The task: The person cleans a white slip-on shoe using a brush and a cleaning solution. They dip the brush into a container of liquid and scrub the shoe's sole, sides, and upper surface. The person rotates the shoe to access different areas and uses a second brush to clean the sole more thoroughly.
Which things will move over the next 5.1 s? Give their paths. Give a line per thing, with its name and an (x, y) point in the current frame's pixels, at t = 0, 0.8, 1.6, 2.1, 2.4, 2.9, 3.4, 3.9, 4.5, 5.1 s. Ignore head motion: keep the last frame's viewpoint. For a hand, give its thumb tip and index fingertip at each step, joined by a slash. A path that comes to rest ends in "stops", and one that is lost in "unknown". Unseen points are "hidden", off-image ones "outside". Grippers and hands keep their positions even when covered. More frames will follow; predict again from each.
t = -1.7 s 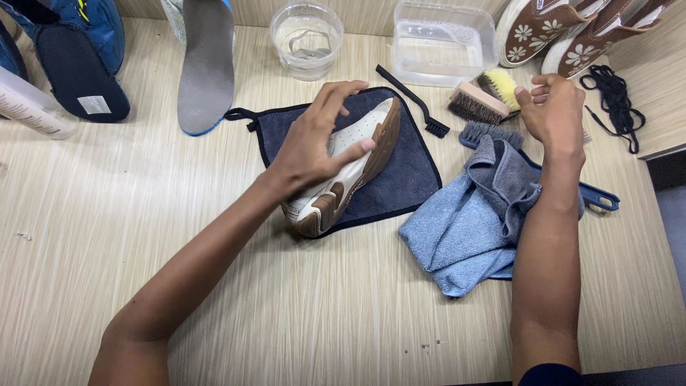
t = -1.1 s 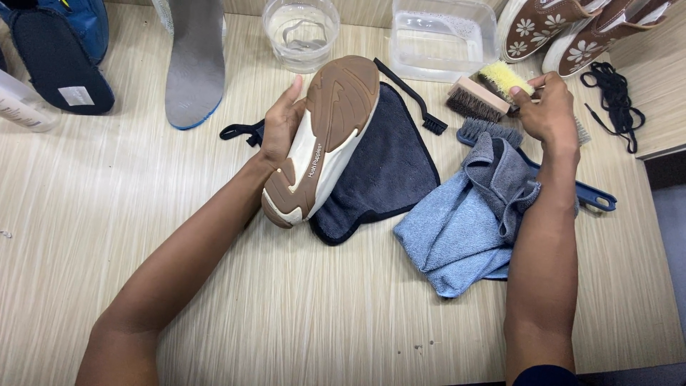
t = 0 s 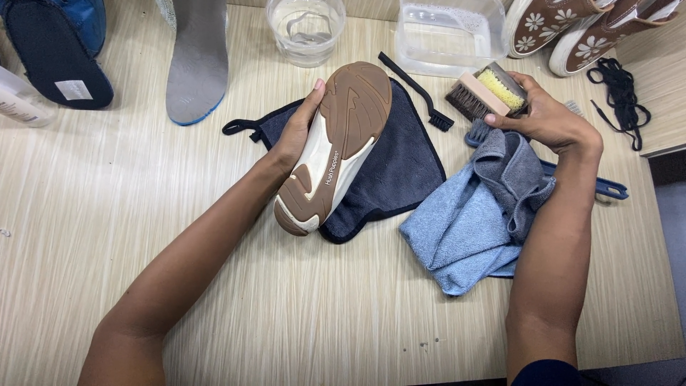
white slip-on shoe with brown sole: (333, 148) (327, 172) (324, 189) (327, 192) (330, 192) (329, 190) (330, 191) (331, 192) (331, 192) (336, 185)
yellow-bristled brush with dark base: (501, 88) (507, 14) (435, 6) (439, 6) outside outside (518, 23) (442, 24) (421, 22) (430, 34)
left hand: (323, 80)/(361, 90) (327, 107)/(356, 113) (336, 125)/(373, 124) (345, 130)/(375, 124) (350, 134)/(375, 122) (346, 132)/(372, 116) (347, 132)/(373, 118) (347, 133)/(374, 119) (348, 133)/(375, 118) (350, 126)/(374, 105)
right hand: (488, 118)/(496, 79) (515, 26)/(529, 5) (447, 27)/outside (451, 27)/outside (460, 13)/outside (463, 12)/outside (500, 25)/(541, 10) (430, 31)/(470, 13) (406, 40)/(446, 2) (473, 108)/(487, 90)

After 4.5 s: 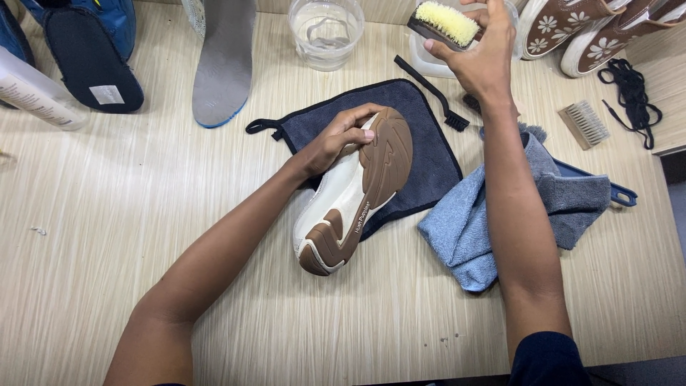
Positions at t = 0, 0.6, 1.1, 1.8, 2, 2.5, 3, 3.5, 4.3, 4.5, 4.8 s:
white slip-on shoe with brown sole: (355, 190) (359, 183) (358, 186) (370, 179) (376, 171) (366, 144) (356, 135) (352, 136) (363, 137) (354, 139) (371, 114)
wooden brush with dark brown bristles: (473, 103) (500, 99) (510, 85) (483, 105) (491, 109) (491, 116) (474, 123) (430, 166) (507, 107) (432, 141) (507, 113)
left hand: (371, 133)/(395, 119) (373, 127)/(394, 106) (376, 130)/(393, 115) (423, 169)/(407, 99) (402, 207)/(386, 110) (364, 191)/(400, 112) (331, 131)/(343, 113) (427, 149)/(438, 144) (360, 167)/(362, 111) (315, 142)/(324, 114) (316, 87)/(343, 74)
right hand: (423, 43)/(464, 6) (488, 108)/(501, 91) (494, 107)/(514, 48) (471, 118)/(490, 92) (507, 116)/(470, 103) (480, 132)/(489, 100) (433, 138)/(459, 105) (388, 197)/(432, 172) (456, 117)/(499, 97) (401, 175)/(424, 127) (464, 129)/(491, 98)

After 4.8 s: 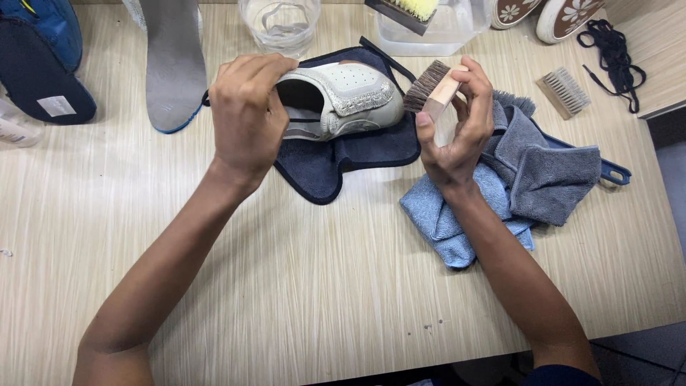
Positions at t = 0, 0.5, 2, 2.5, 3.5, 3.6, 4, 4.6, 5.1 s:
white slip-on shoe with brown sole: (327, 102) (322, 64) (338, 109) (341, 122) (325, 139) (341, 126) (333, 130) (332, 123) (320, 110)
wooden brush with dark brown bristles: (436, 90) (398, 155) (457, 75) (444, 73) (357, 119) (321, 159) (390, 98) (405, 92) (418, 83)
left hand: (267, 78)/(294, 61) (254, 69)/(261, 63) (299, 162)/(279, 105) (328, 178)/(290, 123) (334, 195)/(316, 122) (325, 185)/(319, 132) (312, 165)/(308, 125) (311, 157)/(305, 120) (296, 138)/(286, 100)
right hand: (423, 111)/(450, 75) (380, 167)/(392, 143) (426, 76)/(477, 74) (432, 84)/(474, 77) (336, 164)/(389, 129) (312, 208)/(357, 165) (371, 129)/(416, 104) (384, 112)/(432, 109) (389, 100)/(439, 90)

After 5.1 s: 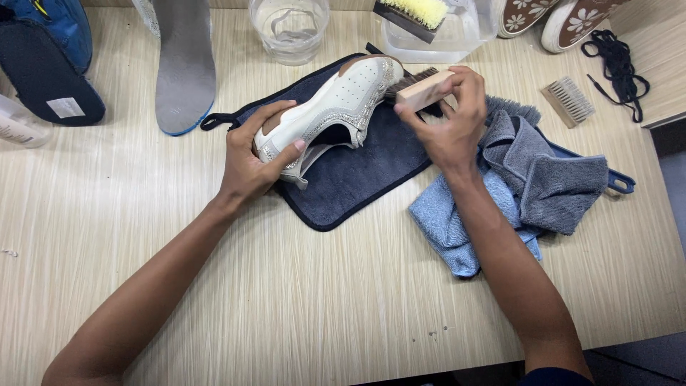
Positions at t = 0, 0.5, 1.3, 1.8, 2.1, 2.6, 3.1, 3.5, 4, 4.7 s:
white slip-on shoe with brown sole: (327, 116) (319, 115) (329, 119) (333, 113) (332, 112) (323, 113) (326, 115) (351, 142) stops
wooden brush with dark brown bristles: (423, 89) (423, 94) (365, 136) (415, 86) (412, 88) (409, 86) (414, 82) (400, 98) (411, 97) (407, 95)
left hand: (303, 144)/(293, 106) (268, 118)/(283, 105) (285, 133)/(291, 118) (296, 127)/(289, 125) (330, 79)/(330, 75) (309, 76)/(316, 77) (315, 72)/(317, 80) (363, 92)/(369, 99) (357, 107)/(375, 101) (351, 96)/(368, 89)
right hand: (395, 106)/(444, 96) (397, 106)/(450, 92) (353, 180)/(396, 125) (394, 101)/(443, 82) (398, 102)/(440, 85) (399, 102)/(440, 84) (399, 98)/(446, 79) (380, 134)/(441, 94) (388, 128)/(445, 96) (382, 117)/(438, 82)

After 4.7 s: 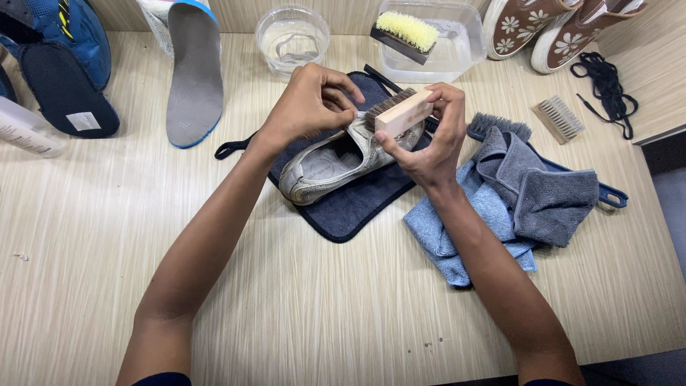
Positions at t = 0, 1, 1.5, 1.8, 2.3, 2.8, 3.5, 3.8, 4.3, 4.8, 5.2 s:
white slip-on shoe with brown sole: (348, 158) (350, 159) (355, 154) (367, 149) (357, 153) (362, 154) (358, 150) stops
wooden brush with dark brown bristles: (400, 112) (402, 105) (423, 102) (426, 112) (419, 115) (406, 115) (411, 104) (401, 107) (401, 113) (432, 98) (402, 110)
left hand: (349, 112)/(364, 106) (362, 140)/(370, 106) (370, 109)/(368, 101) (376, 156)/(370, 135) (365, 145)/(371, 131) (369, 148)/(383, 148) (372, 135)/(384, 141) (374, 141)/(389, 146) (366, 148)/(382, 147) (357, 155)/(370, 150) (353, 149)/(370, 148)
right hand: (377, 131)/(429, 100) (390, 124)/(419, 82) (433, 98)/(437, 76) (443, 110)/(438, 98) (398, 122)/(430, 100) (405, 145)/(410, 85) (388, 118)/(416, 85) (385, 126)/(408, 97) (385, 127)/(408, 103) (408, 112)/(442, 88) (388, 127)/(421, 101)

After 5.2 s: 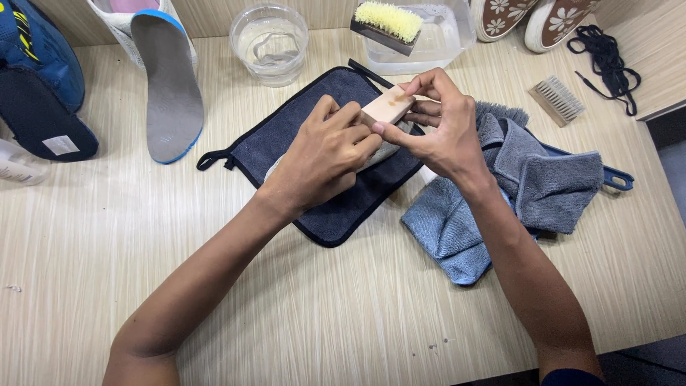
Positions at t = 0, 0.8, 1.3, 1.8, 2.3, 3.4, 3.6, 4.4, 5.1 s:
white slip-on shoe with brown sole: (345, 152) (346, 154) (342, 157) (341, 156) (342, 153) (341, 154) (342, 154) (337, 156) (334, 135)
wooden brush with dark brown bristles: (388, 107) (395, 105) (387, 100) (384, 108) (419, 88) (405, 97) (439, 86) (471, 61) (396, 119)
left hand: (340, 152)/(357, 150) (355, 151)/(364, 150) (331, 146)/(347, 146) (331, 148)/(333, 160) (330, 147)/(340, 155) (318, 136)/(342, 138) (316, 131)/(338, 135) (313, 177)/(307, 134) (309, 145)/(304, 152)
right hand: (374, 127)/(407, 96) (384, 124)/(433, 110) (392, 110)/(430, 106) (363, 132)/(416, 124) (397, 111)/(445, 105) (393, 116)/(435, 109) (421, 103)/(465, 91) (493, 52)/(489, 47) (391, 142)/(401, 89)

